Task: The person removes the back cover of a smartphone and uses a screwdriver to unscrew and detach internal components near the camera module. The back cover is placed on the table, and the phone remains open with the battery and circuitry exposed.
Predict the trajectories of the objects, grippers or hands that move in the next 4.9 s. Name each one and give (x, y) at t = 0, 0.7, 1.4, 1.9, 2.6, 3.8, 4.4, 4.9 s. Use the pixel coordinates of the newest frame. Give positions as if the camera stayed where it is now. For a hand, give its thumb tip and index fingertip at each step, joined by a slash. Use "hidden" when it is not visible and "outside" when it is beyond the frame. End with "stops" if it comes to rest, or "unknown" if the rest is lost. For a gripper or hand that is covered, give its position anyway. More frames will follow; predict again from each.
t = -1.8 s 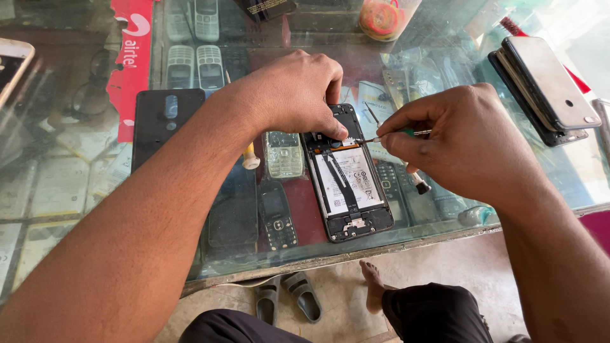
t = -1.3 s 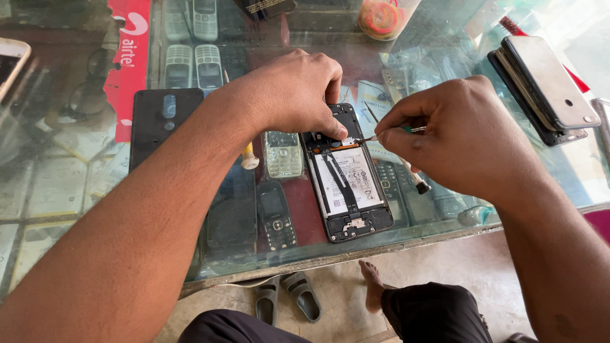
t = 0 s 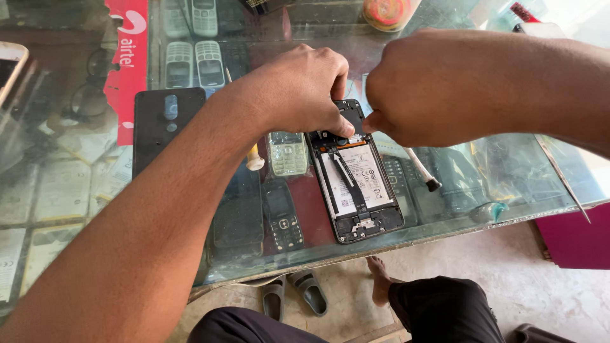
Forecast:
small metal screwdriver with green grip: hidden hidden hidden (423, 116) (450, 212) (436, 188) (430, 186) (424, 176)
left hand: (345, 139)/(326, 102) (346, 140)/(328, 103) (345, 138)/(326, 101) (345, 137)/(329, 99) (380, 136)/(390, 110) (397, 128)/(389, 128) (390, 151)/(386, 147) (389, 148)/(384, 147)
right hand: (390, 129)/(425, 117) (387, 136)/(384, 115) (373, 127)/(424, 121) (418, 133)/(404, 118) (437, 212)/(442, 188) (409, 170)/(429, 167) (404, 171)/(423, 167) (414, 167)/(424, 156)

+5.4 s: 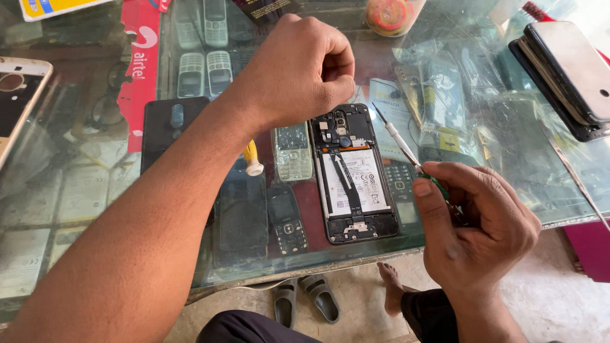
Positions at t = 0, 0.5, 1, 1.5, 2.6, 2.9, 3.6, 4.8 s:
opened black smartphone with exposed battery: (353, 174) (357, 186) (366, 209) stops
small metal screwdriver with green grip: (437, 187) (447, 183) (429, 169) (372, 119) (364, 116) (362, 115) hidden hidden
left hand: (345, 80)/(341, 84) (330, 119)/(345, 107) (329, 137)/(351, 125) (327, 140)/(340, 130) (323, 140)/(337, 126) (324, 137)/(340, 124) (324, 133)/(334, 121) (317, 140)/(324, 129)
right hand: (426, 173)/(438, 165) (440, 180)/(449, 170) (426, 173)/(433, 154) (357, 137)/(356, 122) (346, 138)/(360, 126) (343, 138)/(358, 122) (339, 137)/(364, 125) (349, 134)/(372, 138)

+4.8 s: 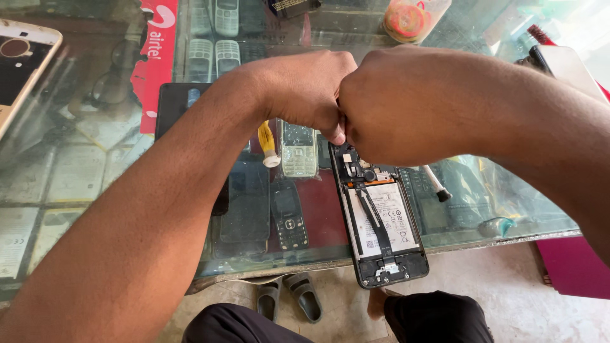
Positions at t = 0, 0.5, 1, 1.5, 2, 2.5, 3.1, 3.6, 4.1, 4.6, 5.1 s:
small metal screwdriver with green grip: hidden hidden (376, 134) (411, 46) (404, 55) (404, 57) hidden hidden hidden (416, 51) (416, 51)
dark green screwdriver with white collar: hidden hidden outside outside hidden hidden (418, 33) (416, 35) (413, 36) (427, 28) (401, 49)
tiny metal magnet: hidden hidden (183, 5) (183, 5) hidden hidden outside (385, 3) (368, 11) (366, 22) (238, 35)
left hand: (332, 139)/(339, 129) (332, 144)/(344, 130) (336, 141)/(356, 129) (342, 135)/(360, 121) outside outside (383, 13)/outside (373, 16)/(379, 5) (359, 19)/(365, 20) (351, 23)/(357, 27) outside
right hand: (369, 136)/(389, 142) (368, 136)/(394, 136) (381, 147)/(373, 133) (411, 46)/(408, 36) (402, 66)/(404, 50) (405, 66)/(403, 45) (386, 59)/(387, 40) (388, 56)/(386, 42) (406, 43)/(397, 69) (414, 33)/(403, 71) (388, 58)/(387, 59)

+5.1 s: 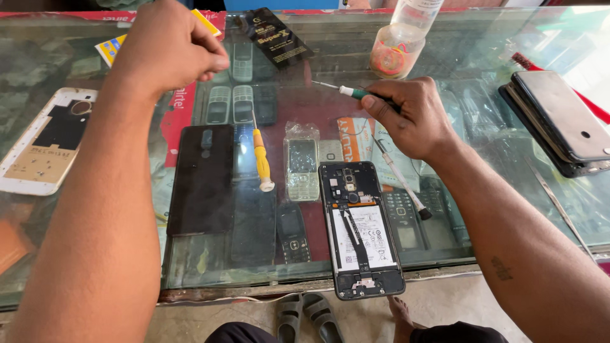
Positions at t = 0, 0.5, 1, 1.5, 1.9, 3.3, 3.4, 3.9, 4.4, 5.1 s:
dark green screwdriver with white collar: (364, 94) (362, 100) (369, 87) (401, 79) (425, 156) (375, 151) (372, 158) (376, 154) (373, 159) (371, 164)
tiny metal magnet: (240, 89) (171, 100) stops
left hand: (222, 63)/(221, 60) (166, 91)/(170, 88) (260, 87)/(262, 71) (346, 177)/(351, 160) (345, 178)/(350, 163) (349, 175)/(350, 162) stops
right hand: (365, 98)/(367, 98) (363, 105)/(357, 89) (372, 93)/(367, 76) (392, 72)/(397, 61) (428, 149)/(427, 141) (404, 153)/(403, 144) (393, 156)/(429, 142) (392, 155)/(396, 144) (416, 151)/(410, 143) (425, 150)/(439, 144)

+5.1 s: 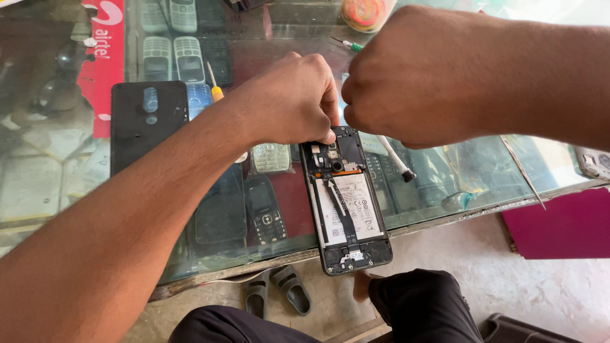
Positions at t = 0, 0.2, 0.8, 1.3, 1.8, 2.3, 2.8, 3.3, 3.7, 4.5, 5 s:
dark green screwdriver with white collar: (371, 118) (372, 119) (386, 109) (380, 118) (379, 126) (382, 123) (385, 120) (389, 116) (405, 100) (395, 110) (379, 113)
left hand: (327, 138)/(327, 126) (328, 137)/(327, 126) (337, 148)/(323, 131) (337, 147)/(323, 133) (335, 148)/(324, 133) (334, 149)/(321, 135) (335, 148)/(324, 133) (336, 151)/(322, 135) (337, 150)/(324, 135) (308, 139)/(324, 127) (301, 132)/(324, 129)
right hand: (407, 106)/(423, 99) (398, 118)/(426, 101) (373, 114)/(422, 113) (408, 121)/(438, 109) (421, 119)/(437, 105) (401, 117)/(400, 105) (406, 110)/(417, 104) (392, 123)/(412, 109) (392, 119)/(417, 115) (378, 130)/(396, 124) (365, 131)/(381, 127)

